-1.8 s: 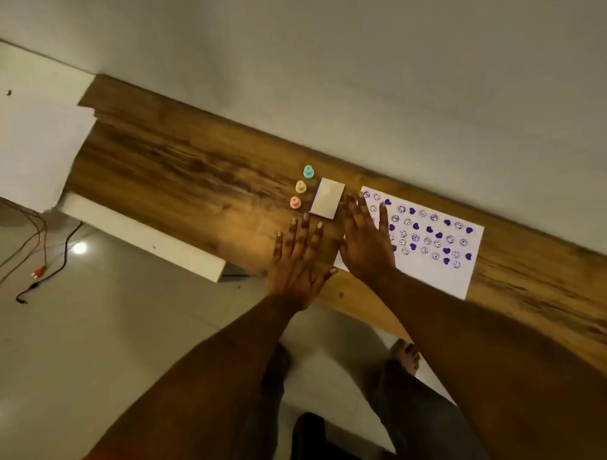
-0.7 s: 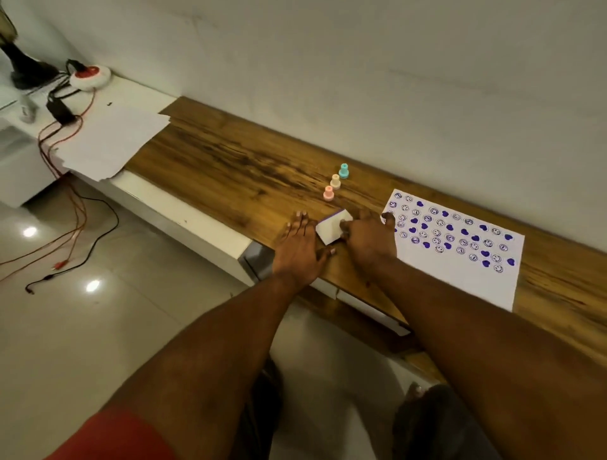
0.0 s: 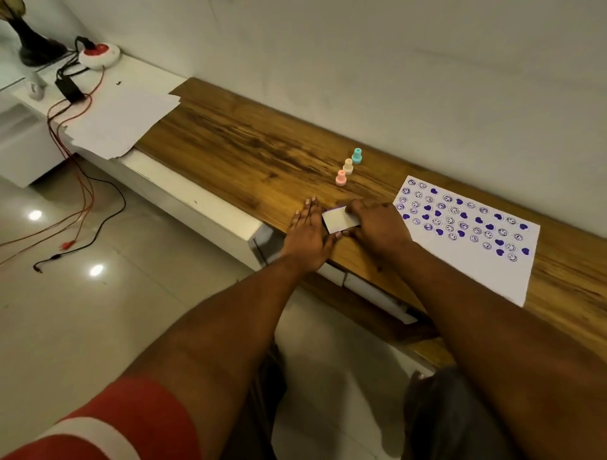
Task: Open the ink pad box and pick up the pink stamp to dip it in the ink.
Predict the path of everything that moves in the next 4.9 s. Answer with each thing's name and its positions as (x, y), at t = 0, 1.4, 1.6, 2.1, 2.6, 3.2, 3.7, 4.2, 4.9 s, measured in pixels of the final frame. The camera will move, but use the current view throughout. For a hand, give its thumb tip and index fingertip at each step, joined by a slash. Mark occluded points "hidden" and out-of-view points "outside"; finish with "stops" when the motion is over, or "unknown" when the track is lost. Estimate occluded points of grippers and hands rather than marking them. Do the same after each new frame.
pink stamp: (340, 178) (340, 178) (340, 178) (340, 178) (340, 178) (338, 174) (342, 198) stops
left hand: (339, 230)/(318, 203) (338, 237)/(309, 200) (337, 236)/(307, 202) (334, 239)/(307, 202) (334, 241)/(310, 207) (335, 238)/(310, 209) (340, 207)/(334, 186) (338, 208)/(331, 193) (335, 213)/(331, 201)
right hand: (342, 229)/(346, 209) (334, 193)/(335, 188) (333, 189)/(334, 188) (331, 183)/(333, 182) (331, 188)/(332, 186) (337, 174)/(337, 165) (343, 193)/(347, 189) (340, 195)/(341, 189) (343, 200)/(338, 196)

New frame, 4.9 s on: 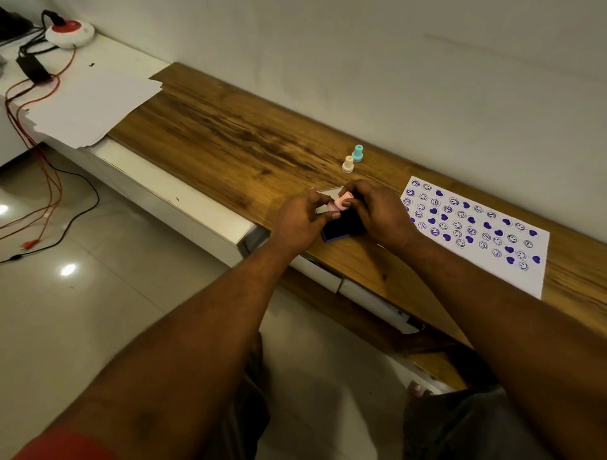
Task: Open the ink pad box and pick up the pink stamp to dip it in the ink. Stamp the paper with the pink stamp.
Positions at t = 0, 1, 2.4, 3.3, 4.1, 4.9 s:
pink stamp: (343, 200) (354, 208) (346, 221) (489, 235) (482, 246) (532, 226)
pink stamp cap: (337, 205) (306, 205) hidden (311, 206) stops
left hand: (336, 214)/(331, 200) (309, 208)/(298, 191) (349, 235)/(334, 206) (465, 282)/(468, 247) (461, 278)/(458, 251) (462, 279)/(459, 252)
right hand: (346, 200)/(341, 194) (352, 210)/(351, 202) (349, 224)/(348, 212) (492, 238)/(488, 236) (482, 246)/(482, 238) (529, 224)/(518, 226)

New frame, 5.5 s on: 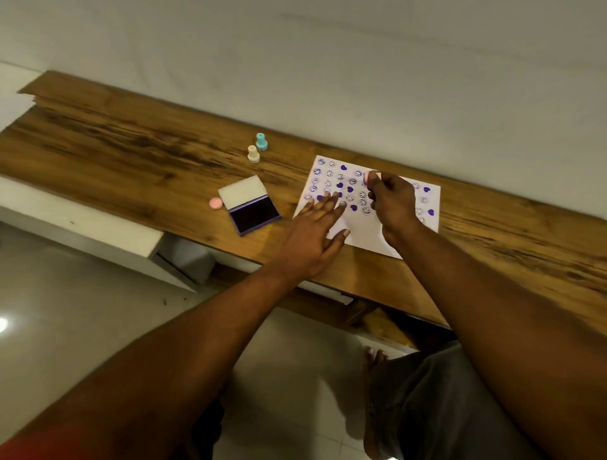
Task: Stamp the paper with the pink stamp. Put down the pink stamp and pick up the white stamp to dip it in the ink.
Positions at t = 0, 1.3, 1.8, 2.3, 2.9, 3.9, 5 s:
pink stamp: (370, 177) (155, 204) (161, 204) (144, 201) (144, 201) (144, 201) (108, 190)
white stamp: (253, 154) (253, 154) (253, 154) (253, 153) (259, 184) (244, 201) (256, 203)
pink stamp cap: (215, 203) (204, 209) (204, 209) hidden hidden hidden hidden
white stamp cap: hidden hidden hidden hidden (250, 189) (209, 225) (207, 206)
left hand: (347, 228)/(342, 199) (208, 213)/(203, 203) (206, 212)/(202, 202) (201, 201)/(182, 184) (249, 198)/(243, 179) (210, 230)/(204, 218) (150, 199)/(139, 191)
right hand: (372, 172)/(368, 178) (204, 199)/(205, 196) (197, 204)/(203, 185) (246, 156)/(255, 149) (252, 182)/(252, 182) (238, 205)/(237, 195) (248, 205)/(250, 197)

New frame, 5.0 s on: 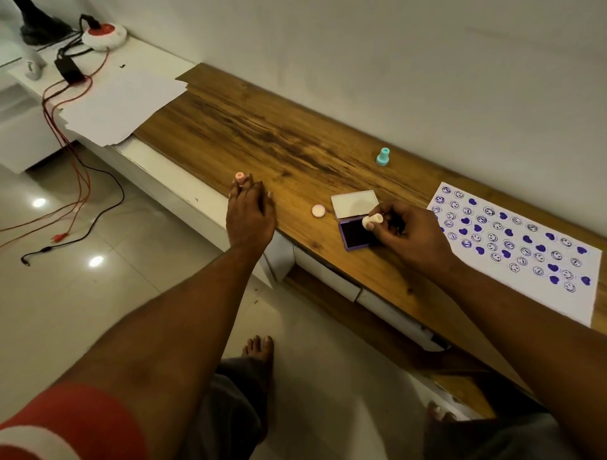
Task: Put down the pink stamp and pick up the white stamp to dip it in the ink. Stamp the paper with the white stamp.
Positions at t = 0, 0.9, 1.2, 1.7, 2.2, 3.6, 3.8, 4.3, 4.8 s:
pink stamp: (240, 178) (296, 183) stops
white stamp: (373, 221) (371, 217) (373, 219) (376, 183) (366, 226) (565, 269) (562, 271) (542, 271) (541, 271)
left hand: (269, 193)/(258, 184) (311, 201)/(314, 189) (362, 240)/(350, 210) (366, 243)/(352, 214) (366, 245)/(353, 214) (533, 321)/(521, 281) stops
right hand: (369, 223)/(371, 214) (369, 219)/(368, 207) (371, 219)/(371, 210) (376, 186)/(377, 176) (366, 224)/(368, 219) (557, 275)/(556, 263) (556, 274)/(554, 263) (538, 273)/(538, 262) (539, 270)/(538, 265)

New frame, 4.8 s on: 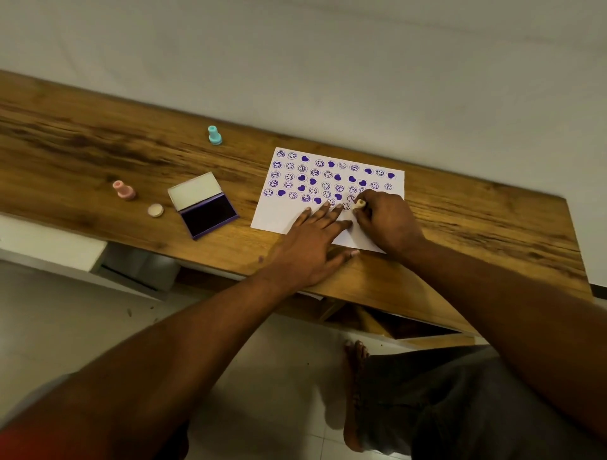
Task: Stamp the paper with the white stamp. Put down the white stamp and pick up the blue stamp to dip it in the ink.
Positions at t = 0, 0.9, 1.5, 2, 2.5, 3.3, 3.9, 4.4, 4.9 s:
white stamp: (358, 205) (341, 162) (163, 189) (157, 200) (157, 202) (147, 189) stops
blue stamp: (214, 135) (214, 135) (214, 135) (214, 135) (214, 135) (214, 135) (212, 142) (187, 208) (188, 208)
left hand: (355, 249)/(350, 217) (313, 220)/(306, 187) (156, 212)/(136, 197) (151, 206)/(140, 198) (148, 209)/(139, 199) (155, 212)/(138, 201) (159, 206)/(141, 199) (181, 222)/(167, 200) (188, 226)/(182, 212)
right hand: (358, 205)/(359, 200) (334, 162)/(338, 162) (147, 191)/(152, 183) (144, 202)/(145, 194) (147, 203)/(152, 197) (126, 176)/(140, 154) (197, 147)/(210, 142) (170, 208)/(175, 207) (183, 211)/(181, 205)

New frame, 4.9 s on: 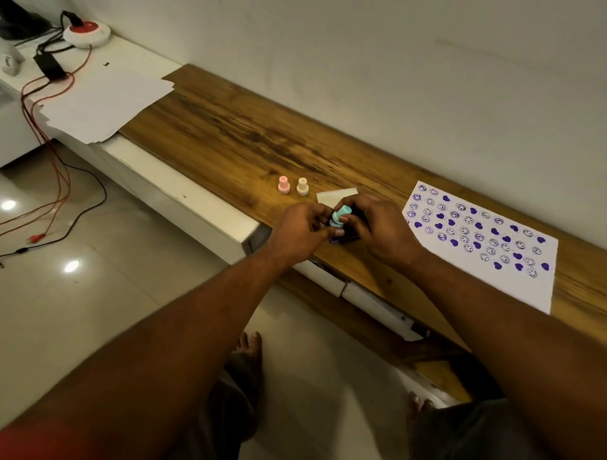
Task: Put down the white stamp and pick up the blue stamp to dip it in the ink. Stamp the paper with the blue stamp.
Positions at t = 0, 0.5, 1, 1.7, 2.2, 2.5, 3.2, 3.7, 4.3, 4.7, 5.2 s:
blue stamp: (340, 214) (351, 199) (359, 210) (362, 171) (353, 226) (354, 224) (517, 253) (526, 268) (518, 270) (520, 270) (595, 243)
blue stamp cap: (336, 222) (309, 215) stops
left hand: (340, 230)/(336, 216) (317, 221)/(308, 205) (341, 224)/(324, 198) (355, 234)/(340, 209) (356, 234)/(343, 211) (356, 235)/(341, 210) (470, 286)/(460, 243) (504, 302)/(491, 267) stops
right hand: (344, 216)/(341, 211) (350, 198)/(349, 191) (357, 208)/(358, 201) (362, 170)/(364, 165) (353, 231)/(349, 214) (355, 227)/(351, 212) (515, 257)/(515, 249) (527, 271)/(524, 262) (520, 271)/(520, 261) (520, 271)/(521, 263) (589, 242)/(581, 244)

